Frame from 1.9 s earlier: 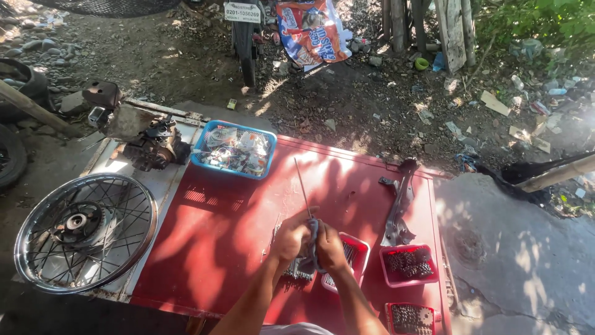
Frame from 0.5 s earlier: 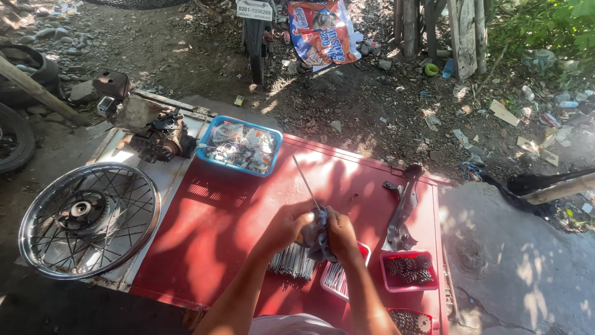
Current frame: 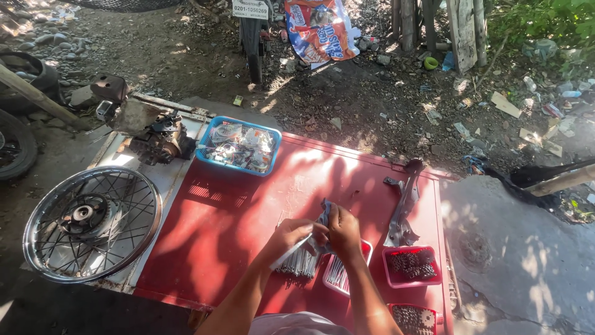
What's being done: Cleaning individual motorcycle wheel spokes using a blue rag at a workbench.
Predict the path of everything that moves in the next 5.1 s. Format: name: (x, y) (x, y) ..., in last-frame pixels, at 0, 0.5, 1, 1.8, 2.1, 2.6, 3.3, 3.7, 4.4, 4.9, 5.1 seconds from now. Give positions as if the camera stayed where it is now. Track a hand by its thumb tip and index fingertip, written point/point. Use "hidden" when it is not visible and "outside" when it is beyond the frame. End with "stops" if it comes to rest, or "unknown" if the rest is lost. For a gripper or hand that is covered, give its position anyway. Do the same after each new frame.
blue rag: (323, 226) (335, 230) (324, 231) (317, 245) (316, 237) (343, 228) (313, 213) (365, 205) (328, 210) (364, 203) (356, 209)
metal wheel spoke: (294, 249) (312, 228) (320, 214) (302, 214) (310, 221) (310, 201) (335, 190) (343, 219) (339, 193) (342, 219) (354, 207)
left hand: (312, 227)/(324, 226) (318, 225)/(325, 222) (323, 218)/(316, 212) (292, 198)/(292, 212) (299, 225)/(304, 228) (263, 197)/(270, 214) (307, 228)/(317, 225) (324, 228)/(324, 240) (319, 234)/(325, 231) (327, 230)/(323, 245) (326, 219)/(325, 236)
right hand: (331, 207)/(324, 219) (338, 198)/(334, 215) (334, 203)/(325, 211) (306, 231)/(316, 240) (315, 233)/(322, 235) (361, 207)/(352, 213) (320, 205)/(315, 210) (368, 197)/(367, 199) (339, 199)/(337, 195) (371, 204)/(364, 195) (362, 196)/(363, 203)

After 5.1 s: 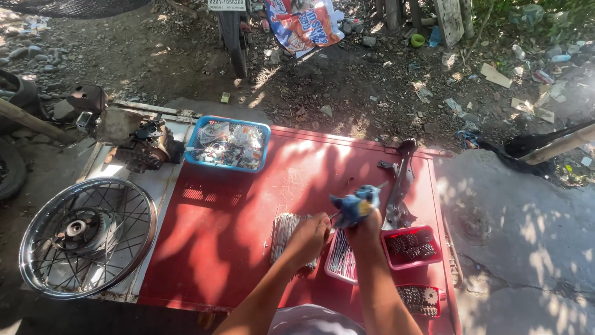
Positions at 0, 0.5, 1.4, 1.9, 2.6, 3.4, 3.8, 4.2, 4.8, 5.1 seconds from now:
blue rag: (355, 206) (396, 203) (336, 213) (330, 221) (337, 231) (357, 220) (344, 225) (338, 211) (310, 216) (359, 209)
metal wheel spoke: (353, 205) (360, 215) (342, 200) (350, 193) (368, 205) (377, 196) (366, 196) (333, 203) (331, 187) (325, 214)
left hand: (325, 219)/(326, 237) (335, 232)/(330, 250) (324, 224)/(321, 244) (329, 230)/(329, 236) (324, 233)/(330, 230) (343, 235)/(344, 248) (338, 235)/(337, 248) (291, 218)/(298, 236) (293, 222)/(294, 219) (299, 221)/(300, 239)
right hand: (360, 193)/(362, 199) (391, 198)/(406, 180) (339, 200)/(332, 202) (328, 211)/(330, 216) (337, 231)/(336, 219) (359, 212)/(361, 206) (345, 219)/(344, 211) (369, 200)/(362, 192) (313, 215)/(314, 212) (358, 222)/(359, 202)

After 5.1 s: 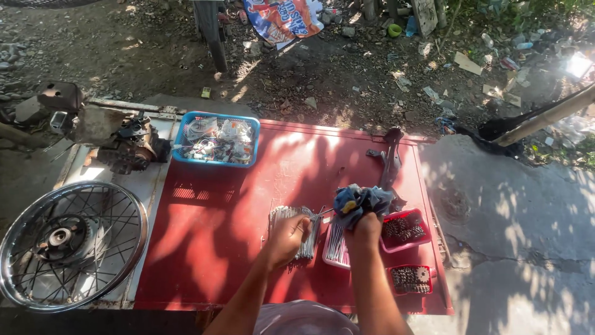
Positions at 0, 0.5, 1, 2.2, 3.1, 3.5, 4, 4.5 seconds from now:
blue rag: (362, 203) (376, 196) (359, 199) (316, 208) (371, 194) (339, 209) (351, 206) (387, 201)
metal wheel spoke: (330, 210) (342, 208) (329, 208) (329, 188) (336, 206) (331, 219) (320, 210) (328, 195)
left hand: (308, 220)/(309, 237) (316, 219)/(315, 237) (305, 219)/(307, 236) (305, 223)/(312, 219) (316, 217)/(320, 234) (321, 222)/(327, 236) (303, 218)/(306, 230) (291, 211)/(296, 229)
right hand: (361, 215)/(360, 196) (359, 192)/(356, 188) (358, 198)/(355, 202) (312, 220)/(306, 218) (364, 202)/(364, 187) (333, 206)/(330, 200) (347, 195)/(340, 202) (398, 185)/(398, 194)

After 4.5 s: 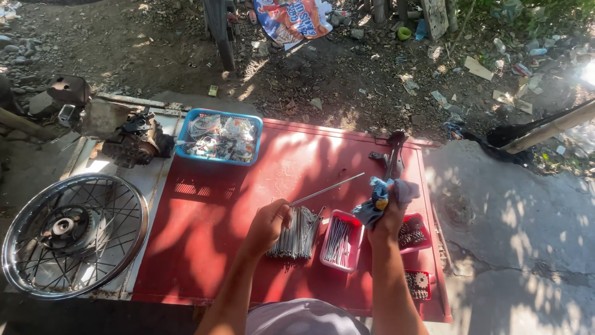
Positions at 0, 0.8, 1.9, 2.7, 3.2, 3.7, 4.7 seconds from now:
blue rag: (383, 199) (326, 213) (355, 201) (344, 219) (262, 256) (318, 229) (378, 236)
metal wheel spoke: (324, 191) (348, 192) (327, 206) (309, 215) (241, 208) (297, 217) (361, 217)
left hand: (286, 206)/(290, 223) (309, 217)/(317, 226) (309, 212)/(312, 228) (272, 218)/(272, 237) (237, 196)/(247, 212) (289, 219)/(294, 229) (360, 221)/(363, 220)
right hand: (394, 183)/(394, 192) (321, 207)/(314, 209) (352, 205)/(347, 198) (352, 213)/(343, 216) (255, 264)/(254, 269) (321, 218)/(324, 222) (373, 235)/(368, 229)

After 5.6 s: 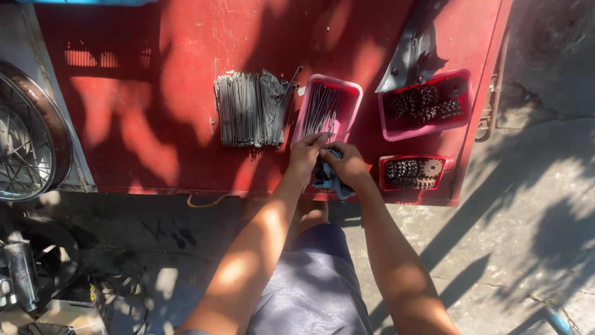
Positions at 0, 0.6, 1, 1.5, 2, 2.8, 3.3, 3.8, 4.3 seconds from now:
blue rag: (331, 173) (337, 156) (292, 146) (266, 134) (261, 134) (257, 138) (259, 156) (229, 176) (244, 163)
metal wheel spoke: hidden hidden hidden hidden hidden hidden hidden (209, 160) (227, 140)
left hand: (324, 133)/(325, 131) (330, 130)/(327, 128) (285, 129)/(293, 132) (257, 118)/(257, 117) (252, 122)/(256, 120) (252, 125)/(256, 126) (242, 141)/(243, 136) (215, 144)/(228, 154) (192, 154)/(208, 150)
right hand: (320, 154)/(321, 151) (333, 127)/(338, 133) (285, 132)/(297, 121) (256, 126)/(269, 117) (254, 127)/(257, 129) (246, 132)/(252, 135) (251, 156)/(260, 155) (217, 177)/(220, 166) (243, 154)/(256, 136)

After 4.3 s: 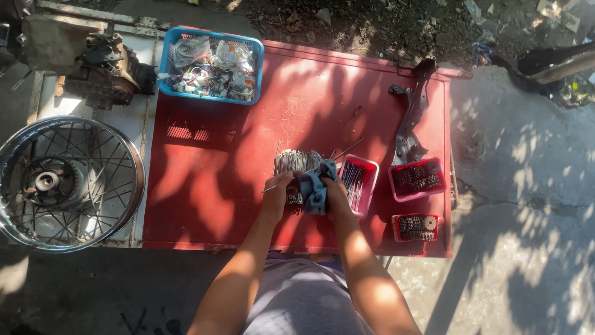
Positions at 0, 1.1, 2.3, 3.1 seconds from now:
blue rag: (315, 186) (367, 208) (335, 186) (345, 172)
metal wheel spoke: (311, 167) (330, 158) (312, 173) (312, 200)
left hand: (291, 173)/(299, 172) (343, 169)/(347, 167) (331, 180)/(333, 177) (348, 186)/(351, 181)
right hand: (320, 176)/(322, 170) (369, 202)/(366, 211) (338, 173)/(331, 173) (347, 159)/(340, 161)

